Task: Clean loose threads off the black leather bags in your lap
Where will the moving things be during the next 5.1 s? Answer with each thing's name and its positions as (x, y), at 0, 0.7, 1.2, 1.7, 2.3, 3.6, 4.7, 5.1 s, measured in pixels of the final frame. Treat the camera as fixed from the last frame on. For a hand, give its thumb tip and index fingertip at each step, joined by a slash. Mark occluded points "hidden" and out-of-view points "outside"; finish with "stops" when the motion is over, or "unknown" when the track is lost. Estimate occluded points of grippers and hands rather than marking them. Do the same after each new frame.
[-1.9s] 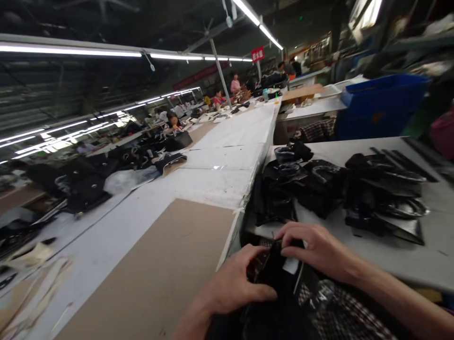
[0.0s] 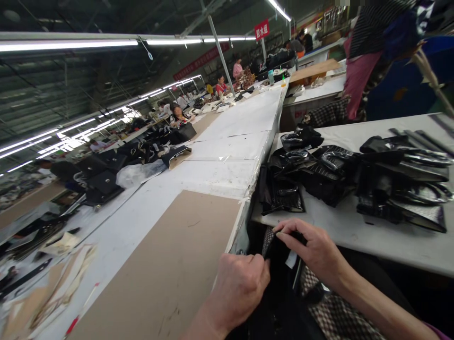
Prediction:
black leather bag with white label: (280, 297) (275, 308) (283, 306) (286, 319) (277, 304) (281, 280) (298, 298) (303, 296)
left hand: (264, 260)/(261, 279) (269, 254)/(270, 258) (258, 288)/(253, 314) (262, 315)/(263, 317) (262, 279)/(257, 251) (272, 237)/(271, 238) (288, 256)/(290, 252) (299, 257)/(297, 257)
right hand: (282, 234)/(284, 239) (282, 236)/(284, 242) (277, 230)/(281, 238) (263, 235)/(268, 239) (263, 236)/(266, 241) (293, 227)/(285, 222) (331, 296)/(320, 286) (335, 289)/(324, 265)

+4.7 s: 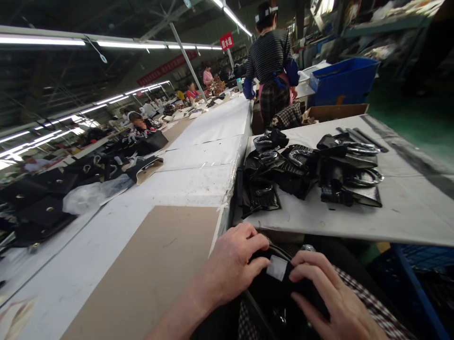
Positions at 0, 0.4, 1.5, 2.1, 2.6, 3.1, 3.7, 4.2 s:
black leather bag with white label: (277, 302) (281, 299) (284, 291) (275, 282) (278, 280) (278, 283) (273, 301) (266, 294)
left hand: (265, 260)/(266, 256) (274, 258)/(272, 259) (274, 243)/(276, 253) (266, 248)/(265, 250) (266, 240)/(271, 246) (266, 240)/(266, 251) (266, 263)/(259, 237) (240, 256)/(242, 253)
right hand: (306, 290)/(295, 284) (309, 282)/(296, 261) (300, 269)/(291, 268) (285, 251)/(274, 253) (291, 251)/(275, 239) (290, 253)/(273, 242) (269, 250)/(257, 241) (260, 242)/(257, 242)

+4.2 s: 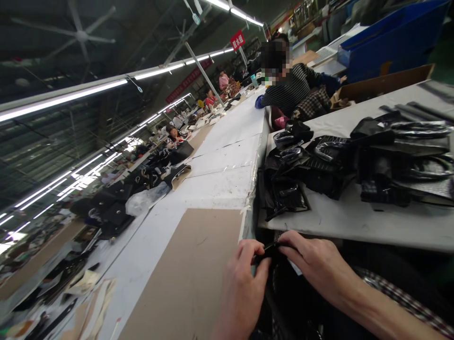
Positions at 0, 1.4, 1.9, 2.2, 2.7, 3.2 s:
black leather bag with white label: (291, 300) (299, 305) (297, 299) (295, 299) (297, 300) (289, 308)
left hand: (262, 260)/(264, 257) (266, 258)/(273, 269) (272, 253)/(264, 252) (269, 262)/(265, 257) (267, 259)/(266, 265) (253, 277)/(250, 267)
right hand: (283, 246)/(280, 247) (287, 251)/(277, 250) (285, 258)/(273, 250) (276, 255)/(271, 258) (275, 250)/(276, 259) (267, 248)/(262, 254)

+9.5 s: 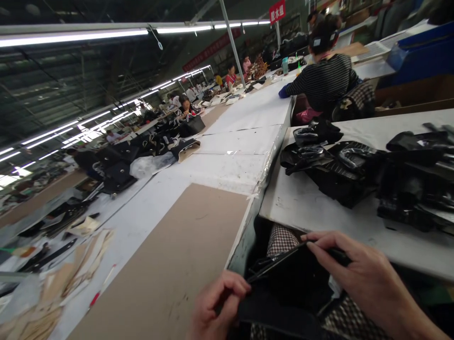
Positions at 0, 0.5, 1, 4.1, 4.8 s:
black leather bag with white label: (287, 295) (286, 282) (297, 278) (305, 289) (302, 294)
left hand: (245, 286)/(247, 292) (257, 260)/(257, 270) (263, 265)/(271, 254) (263, 270)/(260, 241) (288, 274)/(287, 288)
right hand: (314, 247)/(317, 256) (307, 244)/(311, 253) (311, 242)/(317, 253) (332, 307)/(294, 273) (314, 283)/(293, 258)

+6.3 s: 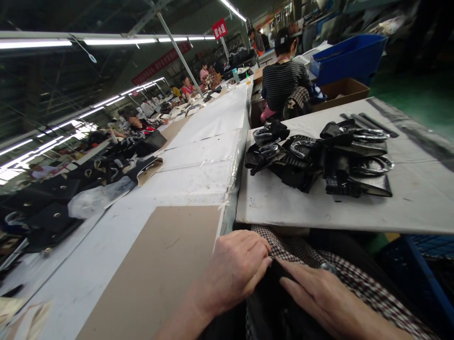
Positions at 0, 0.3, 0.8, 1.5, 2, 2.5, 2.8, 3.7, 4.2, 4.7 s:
black leather bag with white label: (277, 304) (278, 304) (275, 301) (266, 291) (260, 308) (265, 305) (266, 302) (272, 322) (269, 312) (270, 308)
left hand: (271, 258)/(268, 263) (272, 257)/(270, 264) (275, 265)/(273, 271) (259, 250)/(263, 258) (257, 267)/(259, 260) (252, 275)/(243, 261) (244, 260)/(250, 267) (251, 267)/(245, 264) (244, 285)/(245, 282) (257, 277)/(262, 277)
right hand: (287, 281)/(269, 265) (292, 277)/(273, 266) (285, 273)/(271, 279) (285, 274)/(263, 253) (276, 292)/(263, 276) (273, 265)/(257, 251) (275, 267)/(256, 246) (263, 281)/(249, 260) (262, 262)/(250, 263) (263, 265)/(256, 268)

